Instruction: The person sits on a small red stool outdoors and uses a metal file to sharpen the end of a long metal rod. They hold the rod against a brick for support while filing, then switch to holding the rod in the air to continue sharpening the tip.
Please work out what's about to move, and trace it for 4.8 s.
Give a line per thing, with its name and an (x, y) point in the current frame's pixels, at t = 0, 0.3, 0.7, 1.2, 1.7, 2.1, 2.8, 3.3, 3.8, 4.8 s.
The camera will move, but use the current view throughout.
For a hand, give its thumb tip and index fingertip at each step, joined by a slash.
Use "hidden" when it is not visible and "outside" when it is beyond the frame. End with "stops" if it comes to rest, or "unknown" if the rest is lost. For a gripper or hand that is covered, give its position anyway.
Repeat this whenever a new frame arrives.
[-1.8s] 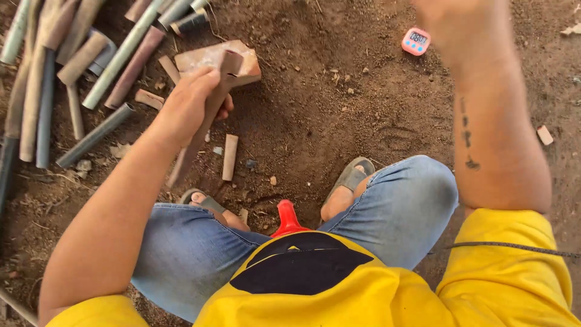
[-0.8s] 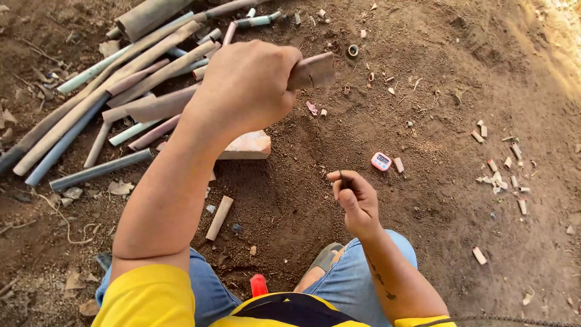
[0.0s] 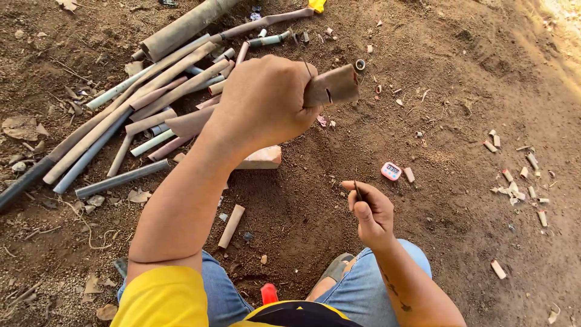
flattened brown plastic pipe: (268, 103) (264, 97) (257, 93) (238, 86) (244, 88) (242, 89) (251, 90) (244, 98) (228, 95) (254, 113)
long thin metal saw blade: (333, 132) (339, 127) (319, 106) (311, 112) (313, 113) (314, 116) (309, 108) (301, 111) (295, 121) (324, 129)
left hand: (309, 98)/(301, 101) (301, 88)/(295, 98) (302, 92)/(292, 96) (281, 81)/(280, 87) (292, 82)/(293, 91) (289, 82)/(281, 90) (293, 78)/(284, 95) (286, 90)/(281, 103) (273, 85)/(254, 96) (306, 120)/(293, 120)
right hand: (360, 205)/(347, 184) (362, 202)/(352, 176) (357, 196)/(355, 171) (353, 197)/(351, 172) (357, 195)/(355, 171) (352, 196)/(351, 172) (357, 195)/(346, 172) (347, 203)/(339, 177) (344, 205)/(333, 179) (352, 200)/(344, 174)

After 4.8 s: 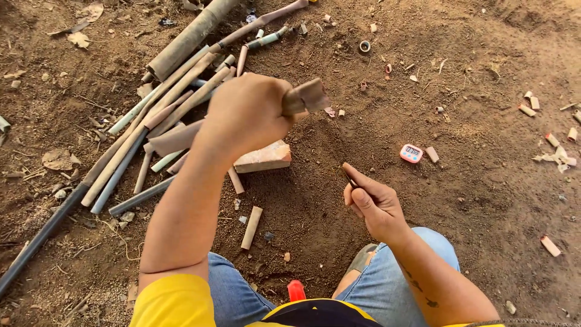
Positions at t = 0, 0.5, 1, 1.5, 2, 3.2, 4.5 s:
flattened brown plastic pipe: (241, 118) (252, 113) (237, 111) (241, 113) (239, 108) (231, 102) (256, 116)
long thin metal saw blade: (318, 123) (318, 110) (303, 100) (302, 101) (302, 98) (297, 98) (320, 110)
left hand: (293, 117)/(282, 118) (298, 108)/(293, 111) (279, 95)/(279, 107) (269, 95)/(269, 108) (277, 89)/(276, 107) (264, 78)/(263, 92) (280, 98)/(285, 101)

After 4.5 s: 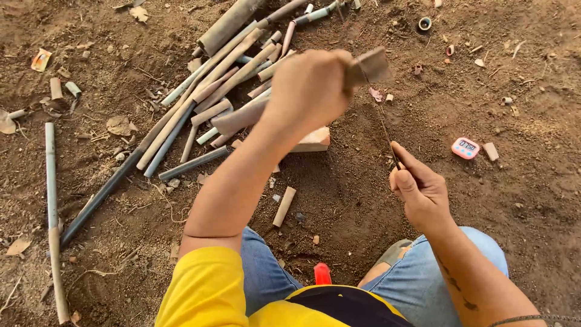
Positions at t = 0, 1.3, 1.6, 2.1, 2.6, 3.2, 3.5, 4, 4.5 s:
flattened brown plastic pipe: (301, 94) (283, 90) (290, 98) (292, 93) (270, 81) (280, 92) (284, 90) (266, 78) (267, 81)
long thin metal saw blade: (370, 91) (348, 81) (351, 86) (350, 80) (332, 78) (339, 82) (345, 82) (331, 87) (333, 87)
left hand: (328, 76)/(333, 79) (318, 77)/(320, 84) (331, 88)/(328, 95) (332, 89)/(327, 90) (310, 69)/(313, 76) (322, 82)/(316, 93) (323, 80)/(317, 89) (301, 61)/(300, 70) (314, 70)/(312, 77)
right hand: (398, 175)/(395, 145) (398, 175)/(391, 147) (395, 175)/(388, 146) (396, 174)/(387, 146) (391, 177)/(382, 149) (391, 178)/(383, 149) (394, 178)/(385, 149) (391, 181)/(380, 152) (393, 180)/(380, 151)

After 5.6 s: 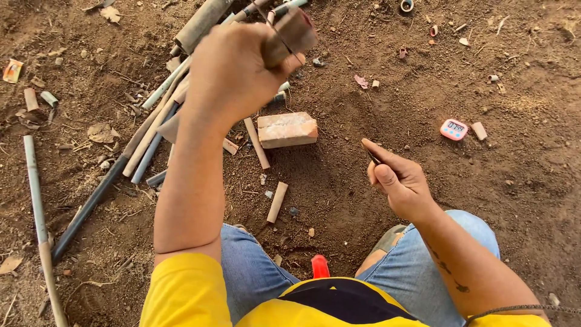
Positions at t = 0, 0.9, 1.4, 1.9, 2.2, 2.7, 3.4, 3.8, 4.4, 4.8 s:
flattened brown plastic pipe: (240, 78) (261, 83) (270, 85) (270, 75) (263, 68) (262, 64) (267, 80) (263, 56) (265, 90) (258, 87)
long thin metal saw blade: (313, 80) (327, 82) (335, 79) (398, 78) (404, 85) (388, 123) (372, 70) (375, 73) (346, 76) (334, 81)
left hand: (292, 60)/(277, 77) (296, 66)/(291, 82) (308, 66)/(302, 81) (297, 37)/(312, 19) (317, 41)/outside (314, 47)/(314, 22) (289, 54)/(297, 32) (300, 22)/(313, 5) (329, 59)/(301, 72) (304, 52)/(299, 74)
right hand: (379, 168)/(366, 140) (375, 167)/(363, 141) (380, 162)/(371, 138) (401, 156)/(388, 130) (379, 159)/(389, 132) (376, 159)/(379, 135) (378, 160)/(373, 141) (383, 172)/(375, 145) (378, 170)/(366, 143) (378, 172)/(372, 141)

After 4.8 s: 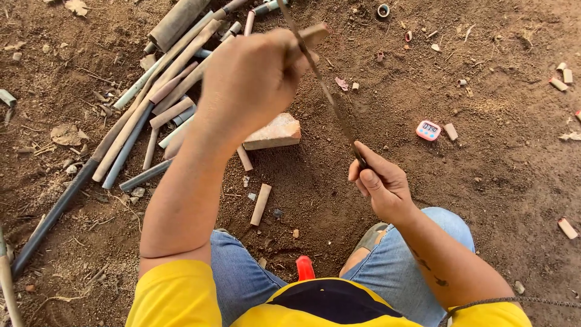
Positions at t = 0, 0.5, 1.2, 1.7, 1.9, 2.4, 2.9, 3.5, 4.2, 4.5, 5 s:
flattened brown plastic pipe: (247, 89) (242, 72) (260, 76) (239, 73) (245, 84) (296, 87) (289, 87) (219, 58) (228, 47) (221, 43) (214, 43)
long thin metal saw blade: (321, 84) (315, 96) (322, 94) (312, 87) (315, 84) (351, 87) (351, 96) (331, 86) (329, 82) (327, 78) (323, 80)
left hand: (294, 55)/(288, 77) (289, 45)/(274, 64) (297, 51)/(282, 71) (280, 33)/(277, 53) (287, 56)/(276, 74) (338, 82)/(326, 74) (329, 67)/(321, 65) (274, 21)/(260, 46) (268, 23)/(261, 32) (261, 10)/outside (257, 16)/outside
right hand: (366, 174)/(359, 144) (361, 171)/(353, 144) (363, 171)/(357, 144) (366, 177)/(358, 149) (371, 173)/(360, 146) (387, 173)/(384, 141) (386, 173)/(379, 141) (382, 178)/(376, 147) stops

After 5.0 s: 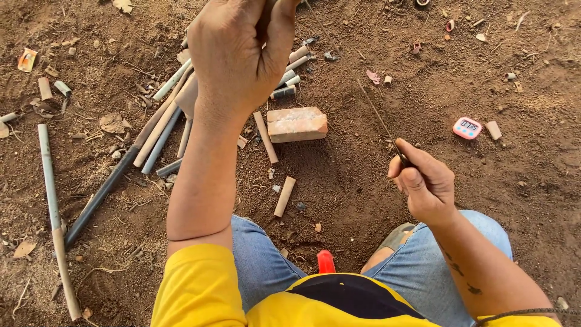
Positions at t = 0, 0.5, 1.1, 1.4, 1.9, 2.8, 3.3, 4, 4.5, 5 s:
flattened brown plastic pipe: (245, 36) (253, 47) (304, 67) (279, 65) (278, 67) (265, 50) (255, 45) (284, 67) (267, 52) (282, 68)
long thin metal saw blade: (352, 73) (359, 72) (377, 73) (335, 51) (333, 49) (349, 67) (345, 67) (373, 70) (355, 68) (371, 72)
left hand: (287, 8)/outside (313, 12)/(310, 2) (356, 46)/(358, 26) (338, 41)/(321, 38) (340, 43)/(315, 54) (315, 11)/outside (304, 5)/outside (350, 42)/(343, 28) (327, 23)/(316, 1) (353, 54)/(343, 29)
right hand: (408, 174)/(401, 143) (407, 170)/(401, 141) (408, 171)/(404, 138) (399, 166)/(391, 135) (397, 166)/(387, 134) (400, 170)/(394, 139) (400, 169)/(391, 140) (409, 169)/(404, 138) (407, 173)/(399, 143) (412, 177)/(403, 145)

